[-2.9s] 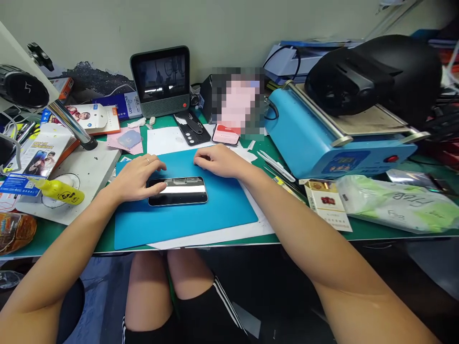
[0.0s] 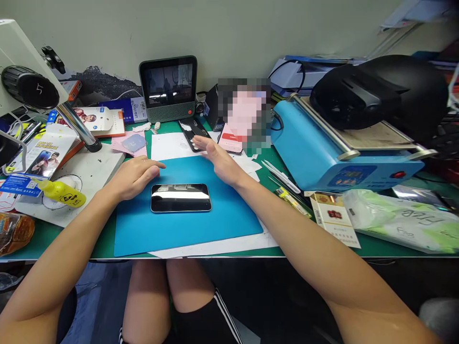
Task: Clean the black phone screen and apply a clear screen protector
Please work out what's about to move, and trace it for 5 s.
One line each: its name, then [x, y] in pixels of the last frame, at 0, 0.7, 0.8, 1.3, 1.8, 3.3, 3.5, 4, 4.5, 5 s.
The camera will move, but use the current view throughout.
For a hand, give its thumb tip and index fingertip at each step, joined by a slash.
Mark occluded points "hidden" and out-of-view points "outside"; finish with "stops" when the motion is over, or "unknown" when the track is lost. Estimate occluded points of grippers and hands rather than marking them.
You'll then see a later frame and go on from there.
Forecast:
black smartphone: [181, 198] [181, 198] [181, 198] [181, 198] [181, 198] [181, 198] [181, 198] [182, 199] [190, 193] [196, 194]
white cleaning wipe: [247, 164] [247, 164] [236, 167] [181, 180] [171, 203] [180, 186] [192, 187] [207, 196] [181, 177] [173, 182]
left hand: [159, 165]/[164, 169] [161, 170]/[168, 166] [162, 171]/[168, 168] [167, 178]/[170, 169] [163, 177]/[170, 177] [164, 180]/[165, 181] [167, 179]/[167, 180] [163, 218]/[163, 184] [176, 208]/[174, 174] [180, 210]/[175, 176]
right hand: [207, 140]/[190, 140] [223, 145]/[224, 155] [232, 162]/[236, 162] [200, 166]/[199, 171] [189, 212]/[178, 211] [193, 192]/[185, 194] [192, 189]/[187, 191] [216, 240]/[205, 205] [189, 225]/[176, 188] [173, 227]/[168, 193]

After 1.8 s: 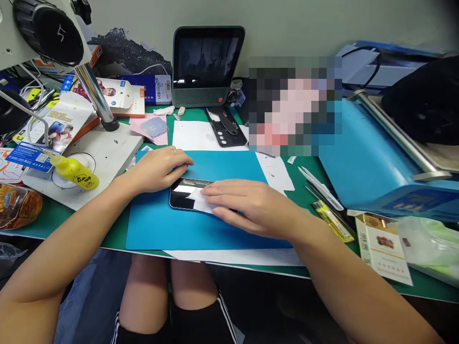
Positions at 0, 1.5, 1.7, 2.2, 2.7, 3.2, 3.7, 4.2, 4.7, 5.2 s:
black smartphone: [197, 196] [197, 196] [197, 196] [202, 194] [212, 189] [219, 191] stops
white cleaning wipe: [204, 200] [220, 179] [237, 183] [247, 197] [219, 168] [201, 173] [231, 179] [217, 170] [223, 164] [207, 184]
left hand: [186, 166]/[191, 167] [188, 170]/[187, 171] [192, 169]/[188, 170] [181, 212]/[184, 174] [195, 203]/[198, 165] [201, 206]/[199, 167] [197, 204]/[196, 172] [196, 201]/[195, 171] [196, 202]/[194, 173] [198, 207]/[193, 173]
right hand: [216, 211]/[200, 207] [221, 188]/[208, 189] [219, 184]/[210, 186] [241, 246]/[232, 204] [213, 225]/[199, 180] [194, 224]/[189, 185] [228, 212]/[226, 189] [210, 212]/[210, 179] [211, 197]/[212, 176] [200, 235]/[200, 195]

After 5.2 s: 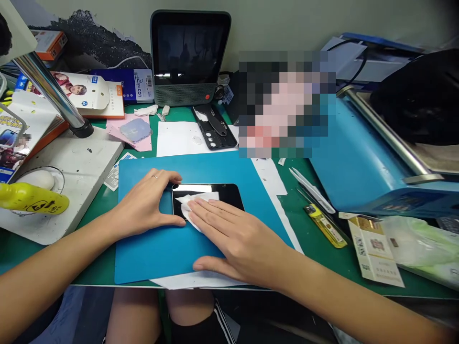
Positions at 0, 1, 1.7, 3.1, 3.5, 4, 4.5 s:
white cleaning wipe: [195, 205] [242, 208] [241, 194] [184, 213] [231, 202] [180, 200] [230, 215]
left hand: [187, 225]/[180, 186] [186, 219]/[179, 184] [187, 215]/[178, 182] [183, 240]/[187, 181] [183, 234]/[184, 177] [159, 190]/[179, 168] [181, 225]/[185, 180]
right hand: [191, 262]/[188, 211] [221, 254]/[227, 201] [220, 232]/[231, 188] [169, 268]/[168, 210] [217, 233]/[225, 193] [148, 265]/[160, 194] [215, 249]/[224, 202]

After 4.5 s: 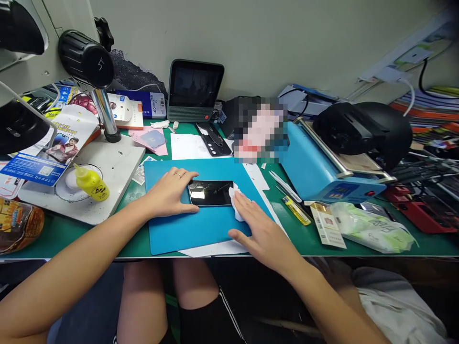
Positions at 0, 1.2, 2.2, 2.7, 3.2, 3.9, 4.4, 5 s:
black smartphone: [214, 193] [212, 193] [217, 192] [215, 192] [216, 191] [214, 190] [206, 177] [220, 185]
white cleaning wipe: [236, 202] [228, 187] [205, 184] [208, 186] [225, 198] [236, 192] [219, 176] [202, 177]
left hand: [199, 211]/[199, 176] [202, 205]/[199, 178] [191, 169]/[193, 167] [191, 168]/[193, 166] [196, 171]/[194, 170] [191, 173]/[194, 172] [189, 156]/[189, 153] [197, 165]/[193, 161]
right hand: [225, 230]/[231, 193] [221, 217]/[222, 181] [186, 229]/[193, 177] [195, 223]/[201, 180] [214, 237]/[215, 194] [219, 222]/[223, 184] [198, 214]/[207, 176] [183, 220]/[191, 176]

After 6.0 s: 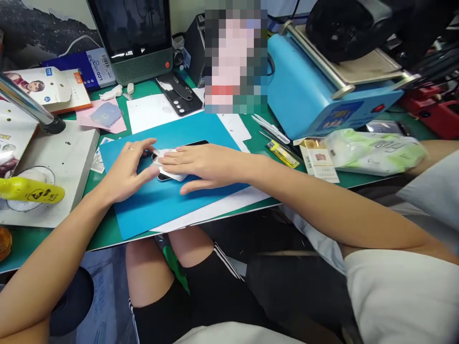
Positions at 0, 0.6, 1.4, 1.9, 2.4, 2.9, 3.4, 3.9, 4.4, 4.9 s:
white cleaning wipe: [170, 163] [177, 146] [177, 152] [175, 151] [177, 147] [169, 149] [162, 159] [162, 173] [161, 158] [181, 154]
left hand: [160, 167]/[156, 141] [168, 179]/[162, 140] [161, 178]/[158, 148] [163, 177]/[158, 146] [160, 180]/[157, 148] [162, 177]/[157, 145] [165, 185]/[158, 144] [154, 154]/[158, 150] [148, 150]/[157, 150] [161, 159]/[161, 148]
right hand: [174, 197]/[155, 170] [176, 190]/[165, 157] [170, 197]/[167, 163] [167, 196]/[169, 168] [164, 191]/[169, 163] [166, 192]/[161, 164] [162, 199]/[155, 172] [173, 209]/[160, 190] [167, 199]/[150, 166] [185, 187]/[174, 158]

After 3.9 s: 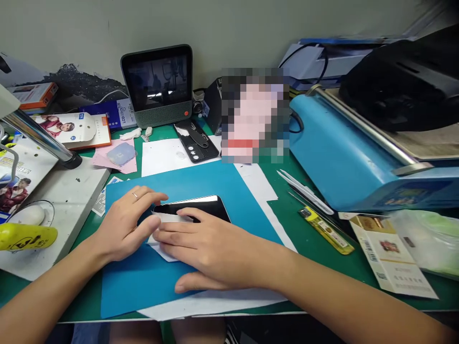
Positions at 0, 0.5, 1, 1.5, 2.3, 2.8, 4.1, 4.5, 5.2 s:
black smartphone: [191, 216] [191, 219] [189, 222] [189, 223] [189, 222] [184, 222] [190, 220] [181, 222] [161, 243]
white cleaning wipe: [166, 235] [163, 219] [189, 215] [207, 228] [206, 219] [193, 215] [236, 206] [213, 197] [213, 197]
left hand: [159, 215]/[168, 201] [155, 205]/[167, 200] [167, 217]/[172, 198] [177, 268]/[177, 192] [177, 262]/[174, 196] [177, 260]/[177, 196] [169, 242]/[174, 201] [173, 249]/[168, 194] [175, 283]/[158, 210]
right hand: [171, 289]/[162, 249] [168, 268]/[155, 218] [193, 253]/[185, 210] [220, 291]/[205, 234] [213, 268]/[204, 215] [189, 283]/[186, 216] [236, 190]/[224, 183] [177, 251]/[160, 190] [172, 305]/[159, 228]

